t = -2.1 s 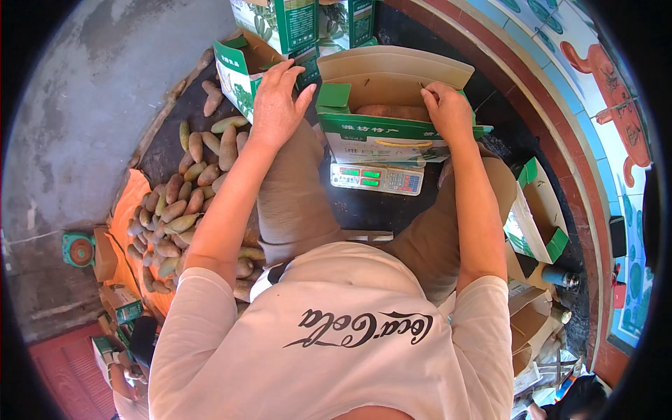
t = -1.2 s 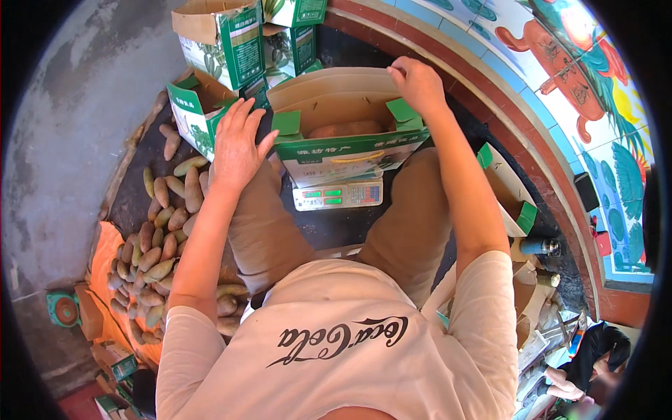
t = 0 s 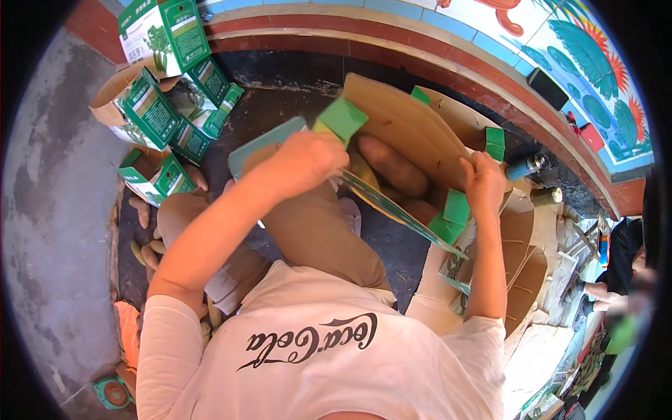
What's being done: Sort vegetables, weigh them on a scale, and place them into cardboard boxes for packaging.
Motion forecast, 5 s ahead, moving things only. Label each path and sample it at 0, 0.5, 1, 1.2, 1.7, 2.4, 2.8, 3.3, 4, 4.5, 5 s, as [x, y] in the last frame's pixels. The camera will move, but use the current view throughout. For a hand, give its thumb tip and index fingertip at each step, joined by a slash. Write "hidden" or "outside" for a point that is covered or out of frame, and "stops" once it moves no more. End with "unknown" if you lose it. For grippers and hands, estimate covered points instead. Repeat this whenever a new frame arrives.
green carton with green flaps, filled with radishes: [404, 173] [430, 216] [427, 220] [438, 226] [447, 253] [447, 253] [447, 253] [447, 253] [447, 253] hidden hidden
open brown-lined carton with rope handles: [514, 236] [514, 236] [514, 236] [514, 236] [514, 236] [522, 236] [528, 192] [291, 79] [263, 140] [270, 144] [270, 144]
empty green and white carton with green flaps: [462, 124] [462, 124] [462, 124] [462, 124] [462, 124] [462, 124] [462, 124] [462, 124] [462, 124] [443, 130] [464, 144]
left hand: [339, 173]/[333, 166] [381, 213]/[377, 211] [385, 206]/[382, 206] [396, 207]/[394, 208] [420, 204]/[422, 200] [236, 145]/[237, 136] [208, 139]/[209, 133] [188, 149]/[185, 141] [214, 154]/[209, 153] [214, 162]/[208, 157] [224, 166]/[218, 158]
right hand: [466, 161]/[477, 165] [486, 218]/[494, 223] [480, 226]/[485, 231] [486, 240]/[491, 248] [495, 284]/[499, 292] [510, 238]/[515, 236] [542, 207]/[549, 201] [353, 109]/[350, 95] [298, 153]/[295, 151] [417, 102]/[428, 94] [448, 161]/[453, 157]

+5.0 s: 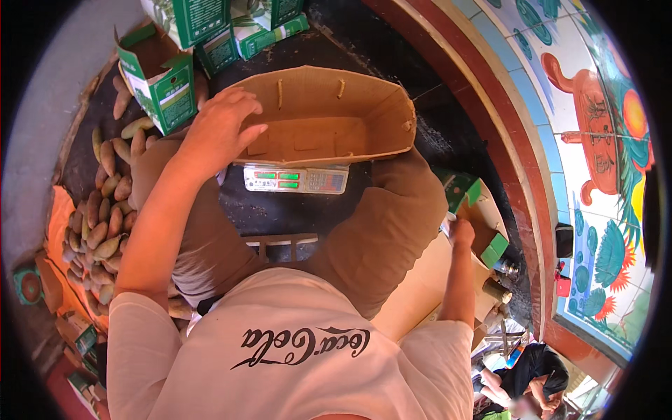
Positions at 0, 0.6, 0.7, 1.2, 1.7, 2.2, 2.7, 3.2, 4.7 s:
empty green and white carton with green flaps: [475, 218] [480, 266] stops
brown radish: hidden hidden hidden hidden [201, 205] [216, 224] [222, 212] [135, 143] hidden
left hand: [261, 126]/[258, 111] [268, 113]/[263, 94] [253, 99]/[247, 77] [174, 208]/[168, 202] [207, 227]/[186, 210] [231, 225]/[224, 207] [228, 219]/[213, 208] [135, 149]/[111, 146] [266, 156]/[267, 155]
right hand: [452, 222]/[457, 220] [470, 178]/[472, 174] [437, 143]/[440, 135] [325, 168]/[318, 153] [326, 166]/[323, 156] [324, 169]/[321, 160] [320, 168]/[317, 160] [313, 160]/[313, 151] [314, 136]/[327, 129]

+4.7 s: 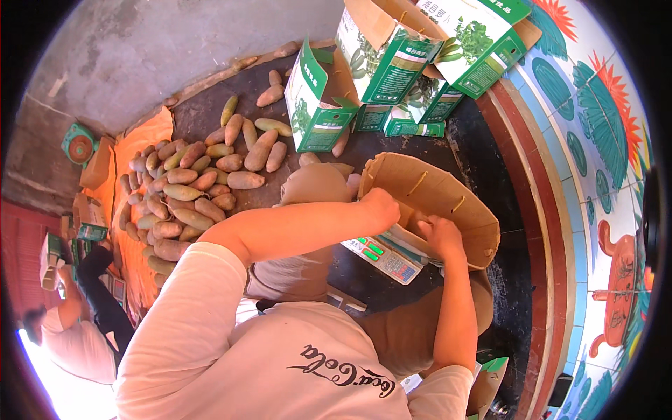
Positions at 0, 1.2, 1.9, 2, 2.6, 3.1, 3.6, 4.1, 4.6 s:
slender green radish: [339, 168] [339, 168] [334, 177] [334, 178] [330, 136] [416, 195] [435, 238] [436, 233] [429, 220]
plump brown radish: [303, 184] [303, 184] [303, 184] [303, 184] hidden hidden hidden [314, 197] [324, 197]
left hand: [382, 221]/[381, 220] [310, 208]/[303, 191] [324, 189]/[316, 175] [327, 189]/[316, 178] [313, 138]/[309, 140] [413, 183]/[409, 179] [327, 142]/[326, 131] [311, 212]/[303, 199] [323, 211]/[314, 188]
right hand: [420, 226]/[430, 226] [417, 248]/[419, 241] [416, 250]/[418, 242] [417, 250]/[419, 243] [408, 243]/[415, 236] [423, 223]/[444, 197] [443, 251]/[460, 239] [452, 242]/[460, 238] [425, 232]/[431, 235]

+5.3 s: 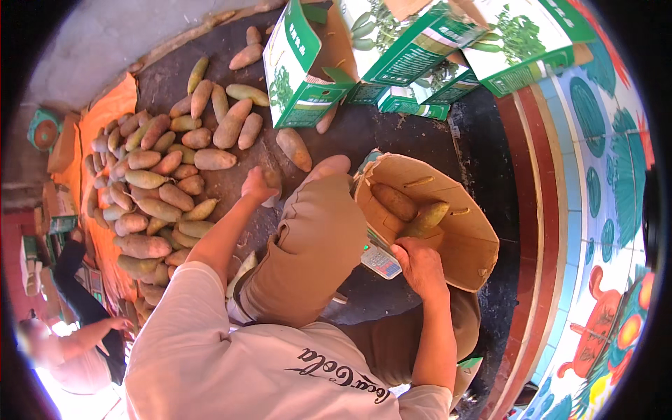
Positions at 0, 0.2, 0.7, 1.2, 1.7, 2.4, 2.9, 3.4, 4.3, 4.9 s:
open brown-lined carton with rope handles: [425, 220] [426, 224] [422, 218] [423, 217] [422, 221] [434, 223] [436, 224] [438, 223] [431, 228] [428, 238]
plump brown radish: [270, 181] [249, 169] [357, 136] [401, 208] hidden hidden hidden hidden hidden hidden
large pale green radish: hidden hidden hidden hidden hidden [244, 274] [244, 274] [247, 279] [236, 273] [395, 205]
left hand: [278, 193]/[265, 170] [263, 183]/[243, 164] [359, 150]/[356, 89] [397, 221]/[408, 189] [382, 160]/[385, 140] [225, 259]/[223, 251] [208, 267]/[206, 249] [262, 268]/[264, 248] [237, 270]/[232, 256] [345, 183]/[325, 156]
right hand: [397, 249]/[405, 247] [388, 254]/[399, 249] [386, 240]/[390, 236] [388, 237]/[387, 234] [389, 242]/[392, 237] [396, 249]/[401, 242] [399, 249]/[403, 241] [403, 252]/[408, 243] [394, 246]/[399, 233] [470, 234]/[467, 213]

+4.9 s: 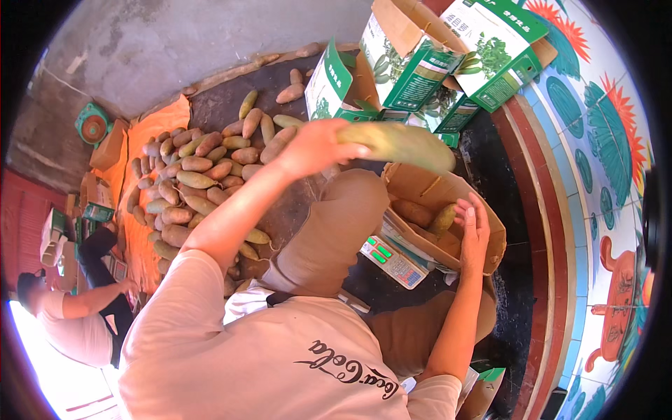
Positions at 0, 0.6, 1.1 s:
large pale green radish: [397, 145] [463, 215] [450, 215]
left hand: [368, 154]/[355, 142] [393, 153]/[395, 135] [303, 181]/[301, 175]
right hand: [472, 209]/[469, 197] [476, 215]/[488, 214] [455, 212]/[472, 205]

